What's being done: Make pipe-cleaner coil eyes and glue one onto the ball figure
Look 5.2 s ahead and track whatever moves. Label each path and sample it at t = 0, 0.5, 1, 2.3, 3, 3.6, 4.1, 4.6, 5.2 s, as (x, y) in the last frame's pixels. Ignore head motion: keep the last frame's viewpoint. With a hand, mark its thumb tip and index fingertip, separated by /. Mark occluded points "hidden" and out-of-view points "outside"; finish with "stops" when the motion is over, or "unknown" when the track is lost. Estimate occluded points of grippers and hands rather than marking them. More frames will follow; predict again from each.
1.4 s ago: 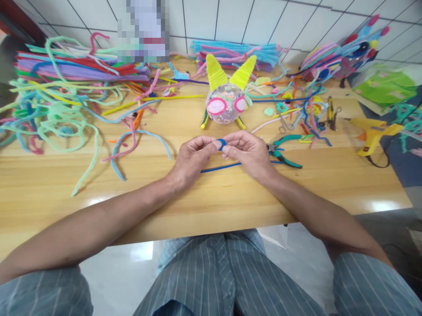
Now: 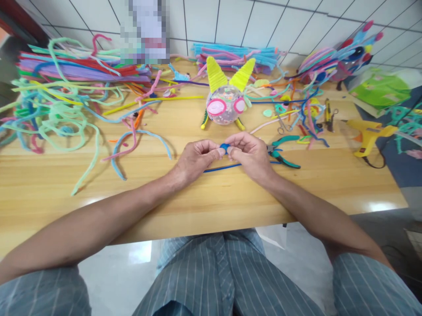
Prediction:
left hand: (234, 151)/(219, 156) (234, 155)/(223, 159) (233, 152)/(222, 156) (228, 143)/(220, 149) (225, 143)/(218, 143) (226, 144)/(217, 143) (229, 146)/(223, 149) (226, 148)/(221, 155) (230, 154)/(221, 153)

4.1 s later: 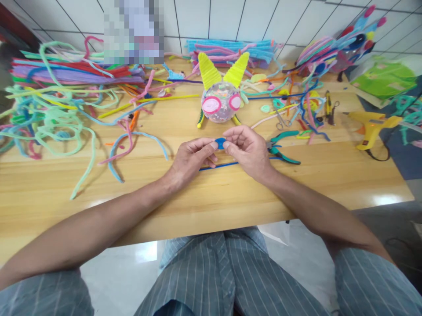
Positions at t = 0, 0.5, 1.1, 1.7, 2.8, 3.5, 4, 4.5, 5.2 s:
blue pipe-cleaner coil: (220, 143) (221, 147) (221, 148) (222, 149) (222, 148) (223, 147) (222, 148) (221, 149) (221, 152)
left hand: (225, 145)/(220, 148) (222, 147)/(218, 154) (227, 153)/(218, 152) (227, 154)/(219, 153) (227, 152)/(219, 154) (228, 153)/(219, 154) (232, 154)/(218, 155) stops
right hand: (220, 144)/(225, 137) (220, 148)/(221, 144) (223, 146)/(219, 145) (224, 147)/(220, 145) (221, 149)/(221, 143) (224, 146)/(224, 143) (224, 148)/(224, 147) (224, 150)/(222, 150) (221, 153)/(220, 152)

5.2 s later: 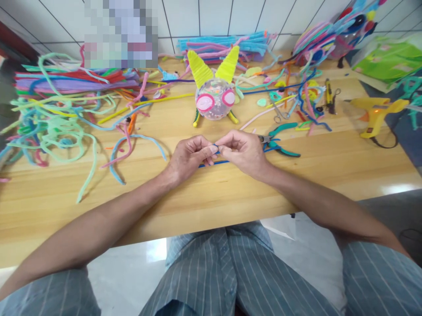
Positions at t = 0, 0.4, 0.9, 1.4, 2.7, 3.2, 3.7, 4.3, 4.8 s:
blue pipe-cleaner coil: (217, 149) (218, 143) (218, 143) (212, 138) (216, 139) (214, 140) (214, 141) (217, 144) (219, 145)
yellow hot glue gun: (378, 111) (378, 111) (378, 111) (378, 111) (378, 111) (380, 111) (399, 87) (270, 113) (260, 125)
left hand: (226, 150)/(213, 153) (223, 146)/(217, 150) (223, 146)/(217, 149) (215, 138)/(208, 145) (218, 139)/(212, 146) (218, 137)/(212, 144) (216, 137)/(211, 145) (217, 142)/(213, 150) (218, 144)/(216, 151)
right hand: (217, 149)/(216, 149) (219, 144)/(221, 142) (219, 145)/(220, 143) (215, 145)/(219, 133) (269, 123)/(269, 117) (364, 119)/(382, 121) (362, 96)/(362, 103) (261, 130)/(260, 135) (252, 144)/(258, 148)

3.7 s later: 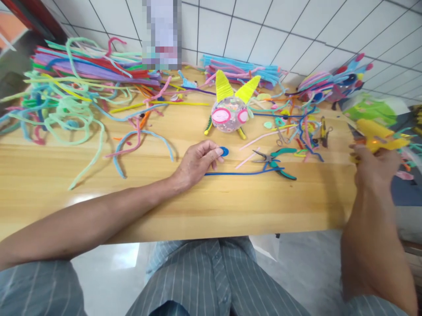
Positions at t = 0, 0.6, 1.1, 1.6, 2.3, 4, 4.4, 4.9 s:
yellow hot glue gun: (377, 137) (279, 138) (268, 146) stops
left hand: (228, 150)/(220, 155) (226, 153)/(220, 160) stops
right hand: (349, 138)/(348, 143) (269, 151)/(265, 154) (258, 161)/(261, 165) (258, 162)/(258, 165) stops

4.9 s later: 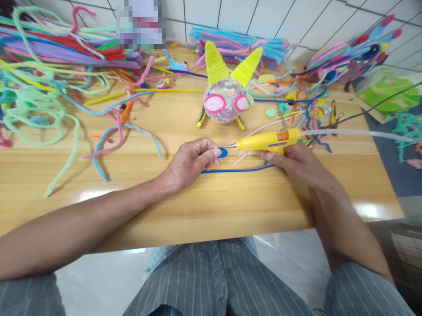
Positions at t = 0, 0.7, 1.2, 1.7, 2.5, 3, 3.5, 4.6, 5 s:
blue pipe-cleaner coil: (223, 153) (222, 152) (222, 151) (222, 150) (219, 150) (222, 149) (219, 144) (219, 146) (221, 148)
yellow hot glue gun: (272, 141) (268, 142) (269, 141) (270, 141) (393, 131) (385, 144) (388, 146) stops
left hand: (224, 152)/(217, 159) (226, 151)/(217, 158) (225, 149)/(217, 157) (225, 149)/(217, 156) (221, 149)/(213, 157) (224, 148)/(215, 155) (222, 145)/(217, 149) (224, 148)/(217, 151) (226, 150)/(218, 156)
right hand: (259, 157)/(257, 159) (257, 157)/(256, 159) (256, 158)/(255, 158) (257, 156)/(256, 158) (370, 137)/(370, 138) (355, 156)/(364, 160) (236, 153)/(239, 149) (218, 145)/(223, 148) (218, 145)/(226, 149)

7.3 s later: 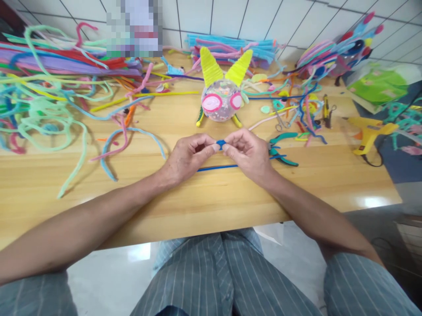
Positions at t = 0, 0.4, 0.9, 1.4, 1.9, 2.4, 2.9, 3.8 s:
right hand: (222, 147)/(226, 144) (224, 147)/(221, 139) (225, 146)/(220, 142) (226, 147)/(220, 139) (223, 148)/(217, 142) (222, 150)/(219, 147) (224, 145)/(225, 145) (224, 141)/(224, 146)

